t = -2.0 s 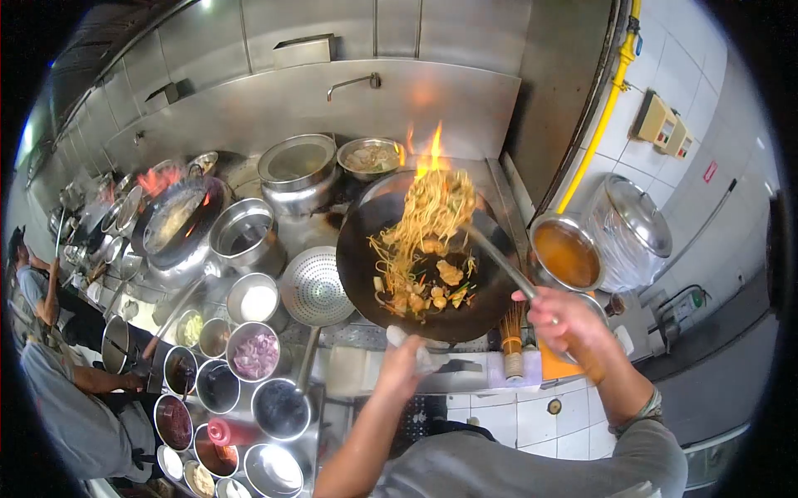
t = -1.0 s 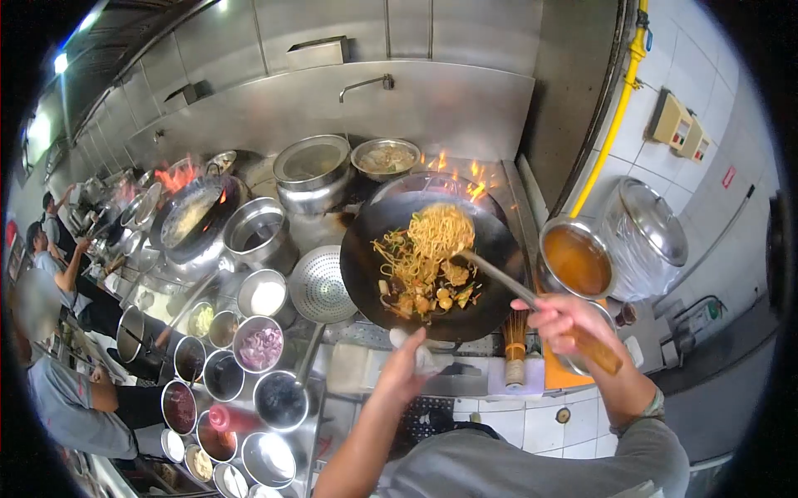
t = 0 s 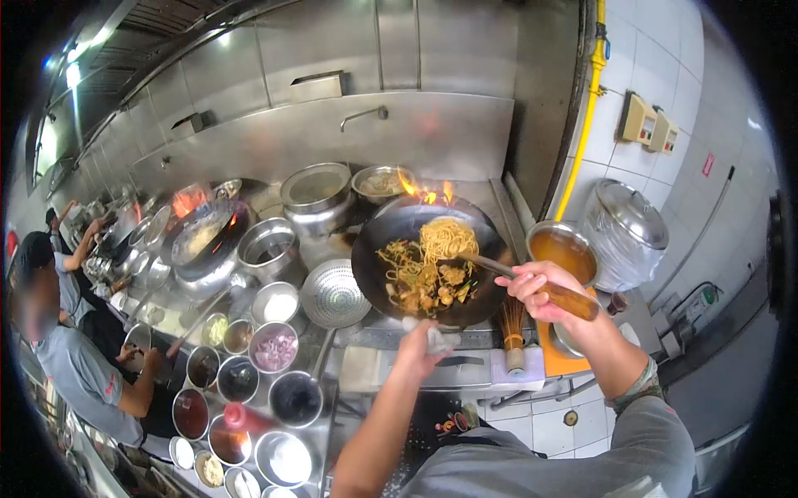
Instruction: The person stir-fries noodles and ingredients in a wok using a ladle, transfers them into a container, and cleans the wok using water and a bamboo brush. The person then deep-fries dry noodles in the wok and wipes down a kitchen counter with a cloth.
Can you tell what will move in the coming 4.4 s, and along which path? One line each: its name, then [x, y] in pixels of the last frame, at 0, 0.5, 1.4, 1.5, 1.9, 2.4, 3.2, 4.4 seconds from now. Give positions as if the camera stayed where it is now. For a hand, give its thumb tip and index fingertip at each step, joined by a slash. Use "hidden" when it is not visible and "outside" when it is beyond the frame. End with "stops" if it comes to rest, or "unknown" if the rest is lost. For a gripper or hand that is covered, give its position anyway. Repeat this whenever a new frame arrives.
black wok: [433, 264] [432, 264] [419, 273] [392, 291] [268, 482] outside outside outside
steel ladle with wooden handle: [499, 268] [496, 266] [482, 255] [471, 263] [300, 405] outside outside outside
white cloth: [430, 336] [430, 340] [430, 360] [424, 386] outside outside outside outside
left hand: [436, 321]/[438, 319] [437, 324]/[440, 321] [427, 345]/[428, 339] [416, 377]/[418, 370] outside outside outside outside
right hand: [521, 268]/[507, 277] [522, 273]/[507, 279] [516, 260]/[506, 270] [508, 264]/[495, 277] [387, 381]/[359, 410] outside [246, 493]/[233, 492] outside

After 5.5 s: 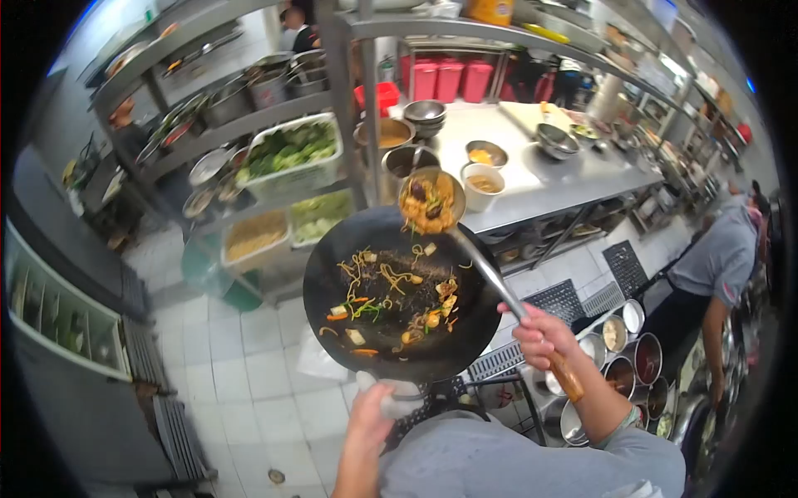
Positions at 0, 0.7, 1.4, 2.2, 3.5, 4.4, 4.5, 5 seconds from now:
black wok: [403, 294] [419, 285] [406, 291] [305, 379] [301, 368] [380, 310] [394, 297] [432, 284]
steel ladle with wooden handle: [493, 279] [522, 220] [522, 238] [366, 382] [367, 366] [493, 250] [524, 218] [531, 206]
white cloth: [393, 395] [404, 384] [411, 391] [330, 467] [351, 446] [386, 418] [393, 405] [422, 387]
left hand: [390, 387]/[400, 381] [398, 378]/[397, 372] [400, 383]/[406, 381] [325, 460]/[324, 452] [352, 440]/[337, 433] [383, 406]/[386, 401] [391, 394]/[394, 389] [412, 380]/[415, 378]
right hand: [527, 318]/[506, 308] [529, 254]/[532, 239] [550, 281]/[539, 266] [416, 402]/[396, 398] [380, 391]/[378, 383] [520, 299]/[505, 285] [535, 264]/[528, 249] [540, 243]/[543, 225]

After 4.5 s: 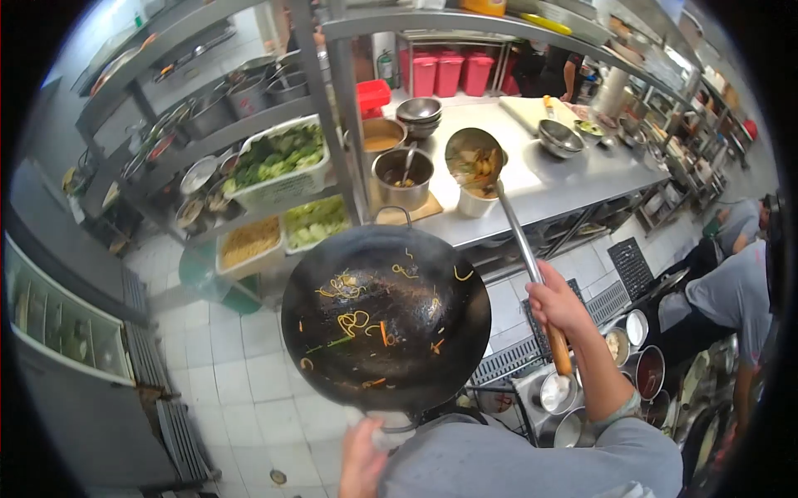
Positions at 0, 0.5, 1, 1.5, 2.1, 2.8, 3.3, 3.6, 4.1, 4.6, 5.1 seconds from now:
black wok: [385, 319] [422, 307] [412, 287] [471, 291] [527, 497] outside outside stops
steel ladle with wooden handle: [520, 239] [529, 222] [523, 230] [581, 277] outside outside outside outside hidden outside outside
white cloth: [380, 430] [415, 408] [335, 358] [368, 361] [507, 431] outside outside [515, 470] [509, 453] [514, 460] [519, 445]
left hand: [379, 419]/[382, 413] [400, 405]/[404, 403] [356, 379]/[361, 378] [384, 370]/[399, 350] [511, 438]/[505, 444] outside outside [505, 481]/[511, 470] [496, 463]/[514, 452] [502, 470]/[517, 459] outside
right hand: [531, 288]/[524, 271] [538, 262]/[542, 242] [527, 270]/[535, 250] [575, 326]/[569, 300] outside outside outside outside outside outside unknown

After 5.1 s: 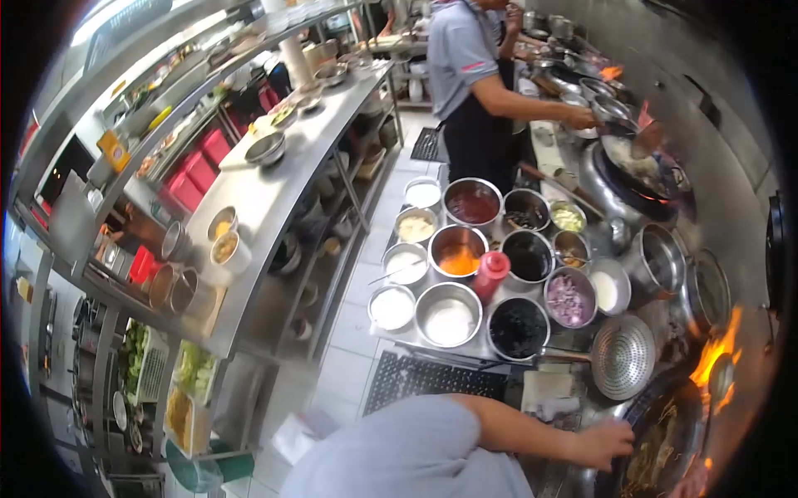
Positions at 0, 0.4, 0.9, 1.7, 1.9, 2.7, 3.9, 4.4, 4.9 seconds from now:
steel ladle with wooden handle: [706, 430] [656, 464] [664, 430] [676, 451] [683, 441] [684, 408] outside hidden hidden
bamboo wok brush: outside outside outside [658, 477] [666, 465] [674, 495] [661, 474] [659, 441] [636, 478]
left hand: [608, 471]/[627, 451] [622, 492]/[631, 483] [656, 443]/[662, 439] [667, 426]/[665, 411] [674, 422]/[675, 405] [639, 366]/[645, 357] outside [610, 492]/[617, 486] [611, 489]/[615, 484]

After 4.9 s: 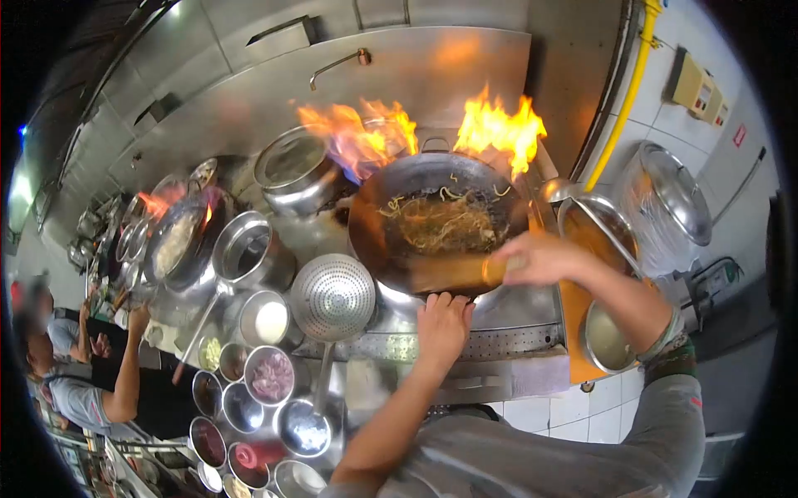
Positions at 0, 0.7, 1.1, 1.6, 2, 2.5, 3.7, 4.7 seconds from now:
black wok: [436, 227] [432, 225] [433, 227] [436, 226] [431, 227] [431, 227] [442, 226] [385, 221]
white cloth: [364, 386] [364, 386] [364, 386] [364, 386] [364, 386] [378, 382] [432, 321] [374, 310]
bamboo wok brush: [461, 271] [462, 196] [439, 198] [428, 199] [503, 227] [460, 220] [476, 257] [598, 227]
left hand: [472, 307]/[466, 303] [468, 306]/[462, 306] [468, 306]/[460, 306] [466, 308]/[458, 308] [470, 319]/[465, 301] [378, 375]/[350, 358] [407, 296]/[430, 298] [365, 290]/[374, 291]
right hand: [509, 274]/[500, 258] [492, 216]/[486, 205] [477, 221]/[463, 202] [456, 225]/[448, 203] [527, 247]/[520, 237] [492, 230]/[489, 222] [521, 259]/[508, 245] [631, 287]/[635, 253]

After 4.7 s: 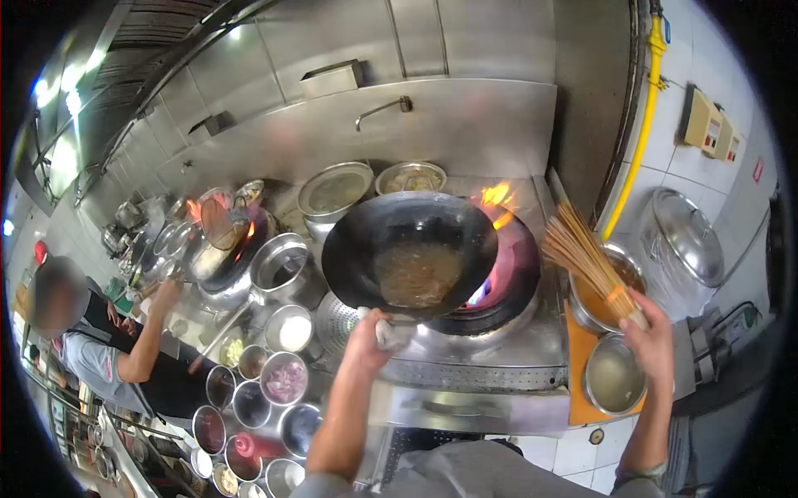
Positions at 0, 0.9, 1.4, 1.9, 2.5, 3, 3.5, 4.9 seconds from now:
black wok: [409, 255] [329, 146] [352, 141] [427, 257] [455, 267] [460, 276] stops
steel ladle with wooden handle: [618, 280] [618, 280] [618, 280] [620, 283] [600, 256] [374, 193] [353, 194] [400, 202]
white cloth: [389, 331] [317, 170] [335, 146] [404, 332] [454, 342] [386, 388] [384, 396] [344, 398]
bamboo wok brush: [595, 268] [560, 366] [547, 362] [539, 372] stops
left hand: [383, 312]/[391, 314] [327, 170]/[314, 175] [347, 154]/[330, 156] [390, 305]/[400, 303] [454, 322]/[457, 320] [404, 382]/[392, 377] [406, 398]/[394, 394] [447, 371]/[435, 343]
right hand: [624, 324]/[631, 292] [567, 414]/[580, 397] [540, 402]/[554, 385] [651, 342]/[661, 324] [620, 327]/[621, 316] [380, 226]/[381, 215] [349, 191]/[351, 192] [412, 242]/[407, 226]

